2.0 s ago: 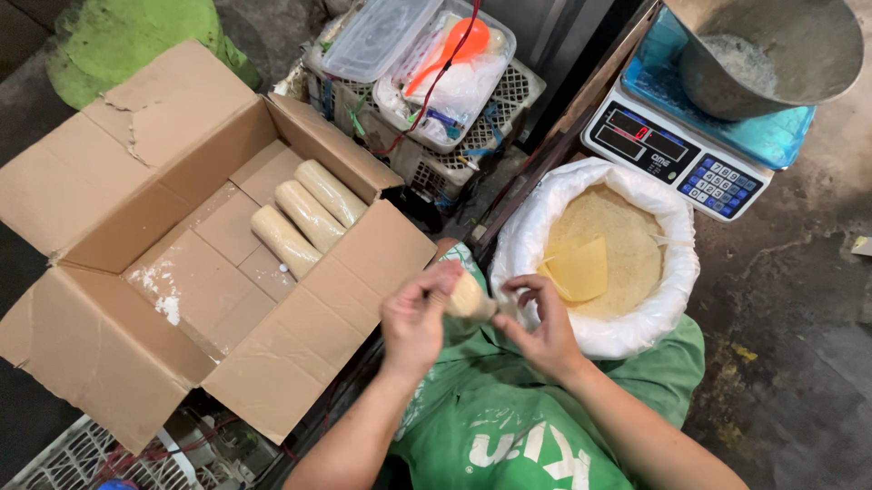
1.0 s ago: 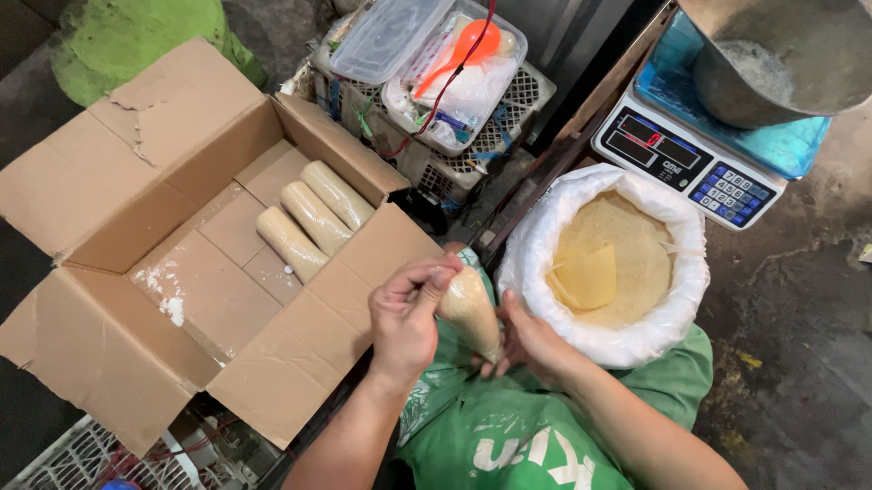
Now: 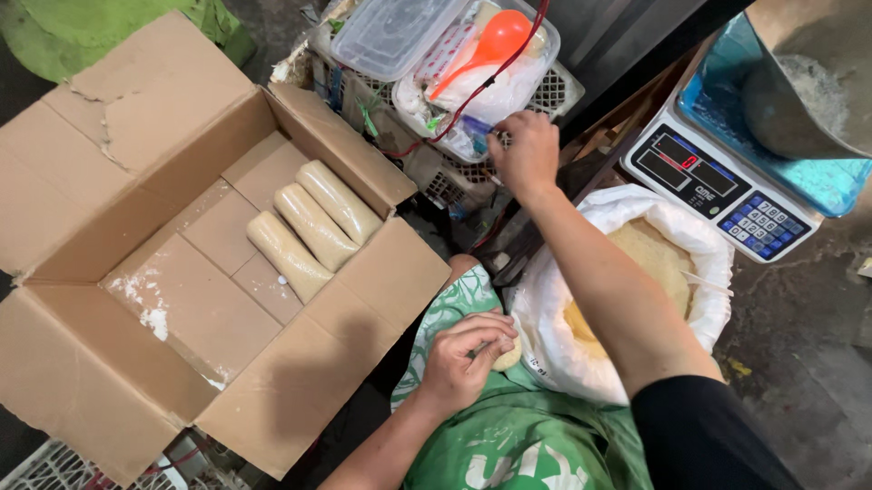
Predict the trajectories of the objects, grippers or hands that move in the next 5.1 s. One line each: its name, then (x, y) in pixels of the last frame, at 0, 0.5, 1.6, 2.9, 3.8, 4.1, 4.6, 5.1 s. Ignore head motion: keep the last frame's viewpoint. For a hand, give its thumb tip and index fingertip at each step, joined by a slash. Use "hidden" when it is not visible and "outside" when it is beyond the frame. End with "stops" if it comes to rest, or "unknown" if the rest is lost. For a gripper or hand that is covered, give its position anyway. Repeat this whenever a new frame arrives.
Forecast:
filled tube-shaped bag of sugar: (504, 353) (511, 371) (527, 377) (538, 370) stops
purple lighter: (477, 127) (564, 342) (576, 380) (563, 364) (562, 362) (561, 365) (561, 368) (590, 366)
left hand: (509, 342)/(508, 342) (518, 362)/(518, 358) (532, 374)/(532, 364) stops
right hand: (489, 137)/(497, 130) (544, 345)/(528, 320) (543, 368)/(544, 361) (568, 353)/(562, 354) (568, 353)/(563, 354) (568, 357)/(564, 358) (570, 359)/(565, 359) (597, 358)/(598, 346)

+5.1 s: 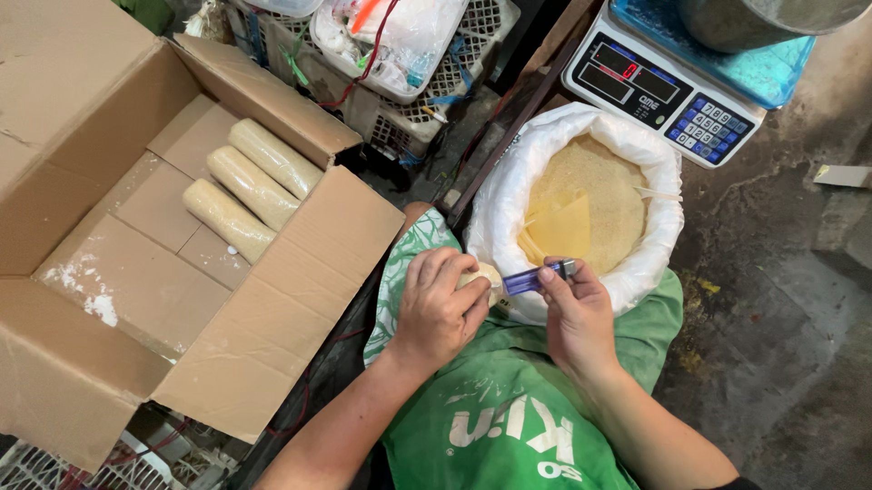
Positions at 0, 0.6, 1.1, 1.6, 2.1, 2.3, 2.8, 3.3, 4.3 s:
filled tube-shaped bag of sugar: (482, 283) (471, 288) (462, 290) (457, 296) (252, 230) (169, 221) (211, 249) (202, 255) (202, 255)
purple lighter: (537, 278) (510, 285) (503, 284) (506, 279) (454, 250) (422, 254) (421, 229) (410, 60) (398, 61)
left hand: (485, 294)/(484, 284) (474, 296)/(469, 285) (471, 296)/(447, 251) (479, 336)/(446, 270) (271, 215)/(248, 210) (170, 192)/(138, 212) (219, 233)/(182, 258) (322, 203)/(310, 197) (396, 221)/(390, 209)
right hand: (547, 273)/(548, 262) (517, 279)/(521, 274) (513, 276)/(514, 274) (521, 265)/(503, 265) (468, 225)/(449, 231) (433, 230)/(415, 237) (428, 210)/(416, 211) (417, 66)/(422, 47) (434, 117)/(443, 104)

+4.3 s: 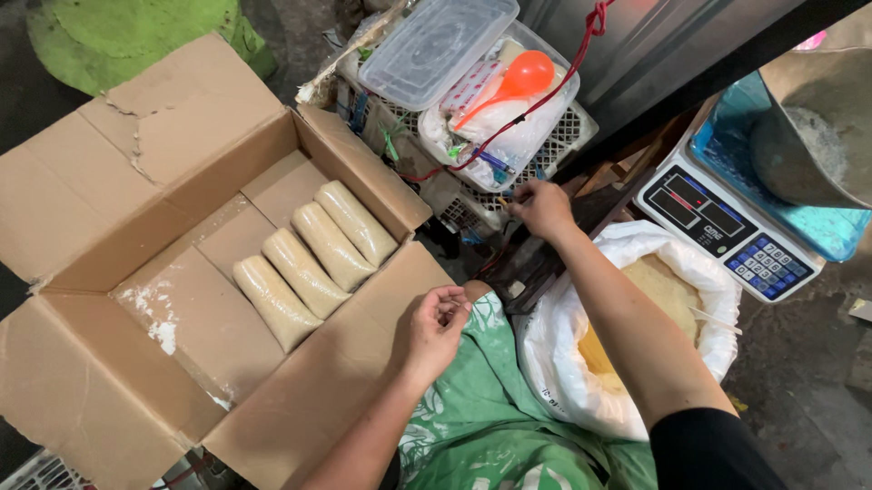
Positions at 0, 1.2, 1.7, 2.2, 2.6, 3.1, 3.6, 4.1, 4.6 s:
cigarette: (508, 206) (533, 223) hidden hidden hidden hidden hidden (513, 207) (507, 202)
left hand: (467, 306)/(462, 293) (472, 311)/(468, 299) (493, 321)/(490, 309) (500, 337)/(496, 322) (499, 333)/(495, 318) (497, 327)/(494, 314) (490, 317)/(488, 306) (480, 313)/(477, 302) (483, 309)/(479, 299)
right hand: (510, 209)/(519, 198) (534, 218)/(532, 207) outside outside outside (694, 452)/(713, 442) (606, 296)/(620, 269) (514, 208)/(516, 197) (504, 210)/(512, 195)

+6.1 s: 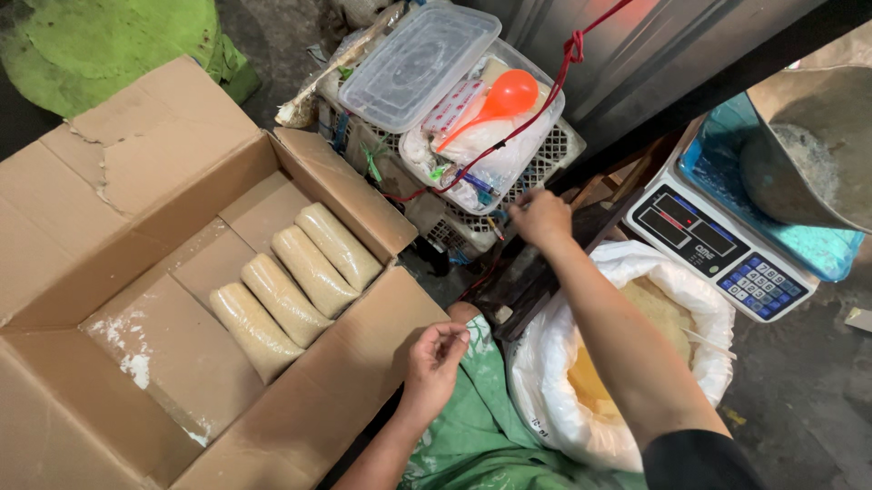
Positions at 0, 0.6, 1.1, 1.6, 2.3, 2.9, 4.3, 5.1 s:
clear plastic bag: hidden hidden hidden hidden (574, 488) (648, 489) (622, 489) (626, 415)
left hand: (465, 338)/(464, 337) (508, 351)/(566, 326) outside/(538, 465) outside/(553, 472) outside/(543, 482) (589, 482)/(602, 461) (609, 447)/(611, 439) (609, 435)/(604, 438)
right hand: (508, 208)/(517, 206) (540, 377)/(557, 320) outside outside outside (718, 479)/(695, 476) (633, 457)/(630, 454) (624, 468)/(639, 448)

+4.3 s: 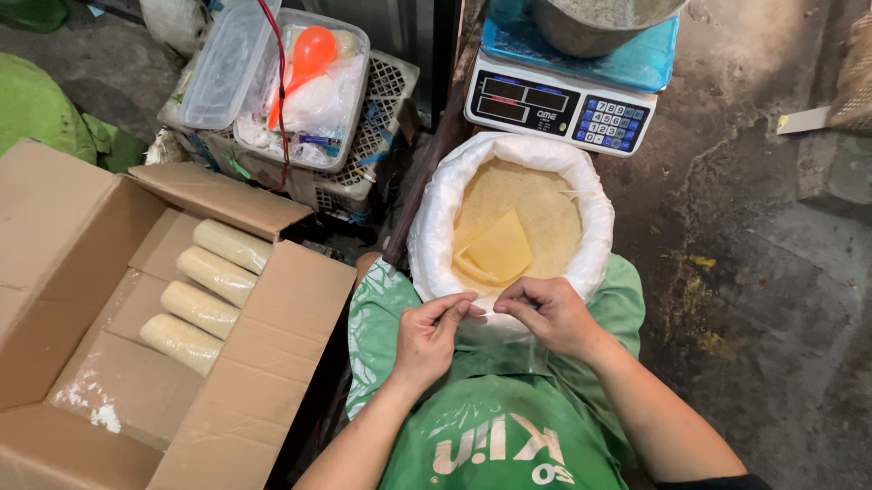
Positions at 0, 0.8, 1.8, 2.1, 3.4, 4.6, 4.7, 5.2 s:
clear plastic bag: (496, 333) (480, 272) (495, 279) (494, 270) (491, 239) (477, 248) (478, 250) (477, 256)
translucent yellow scoop: (496, 249) (496, 249) (496, 249) (496, 249) (507, 242) (495, 260) (493, 264) (510, 264)
left hand: (464, 302)/(473, 296) (475, 295)/(478, 301) (483, 305)/(486, 295) (471, 296)/(467, 289) (469, 261)/(484, 225) (457, 260)/(469, 231) stops
right hand: (503, 305)/(503, 305) (488, 315)/(492, 293) (505, 301)/(515, 289) (512, 306)/(523, 296) (484, 283)/(483, 273) (500, 273)/(486, 244) (497, 283)/(482, 253) (517, 275)/(524, 272)

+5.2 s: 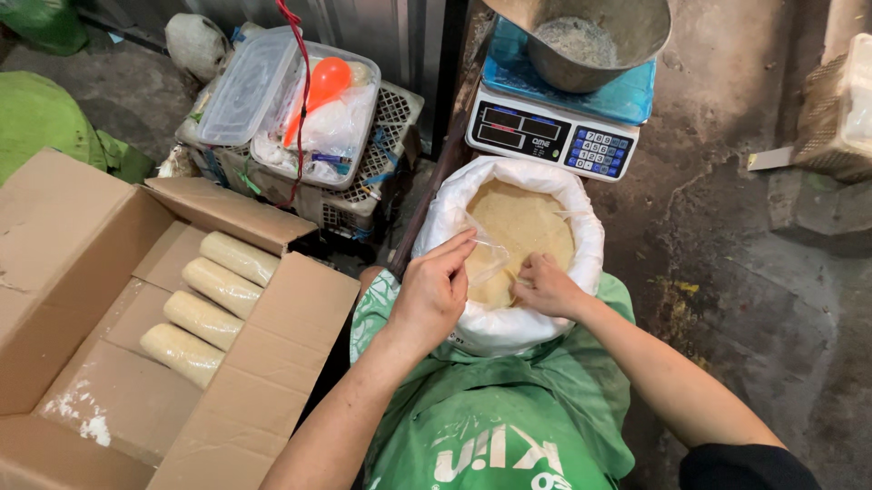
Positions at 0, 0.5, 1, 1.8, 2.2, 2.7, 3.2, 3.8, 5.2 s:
clear plastic bag: (482, 259) (483, 264) (500, 295) (500, 266) (509, 258) (510, 264) stops
translucent yellow scoop: (507, 279) (516, 246) (527, 236) (560, 234) (592, 246) (580, 258) (578, 257) (578, 256) (568, 258)
left hand: (462, 264)/(472, 238) (466, 285)/(482, 260) (479, 304)/(498, 284) (473, 275)/(491, 252) (487, 260)/(502, 237) (494, 260)/(510, 235) (498, 265)/(512, 236) (500, 265)/(513, 236) (506, 271)/(514, 234)
right hand: (513, 288)/(520, 286) (540, 268)/(537, 283) (547, 260)/(543, 274) (604, 243)/(597, 259) (652, 244)/(645, 263) (624, 254)/(625, 267) (621, 251)/(625, 266) (613, 249)/(623, 257) (582, 245)/(616, 253)

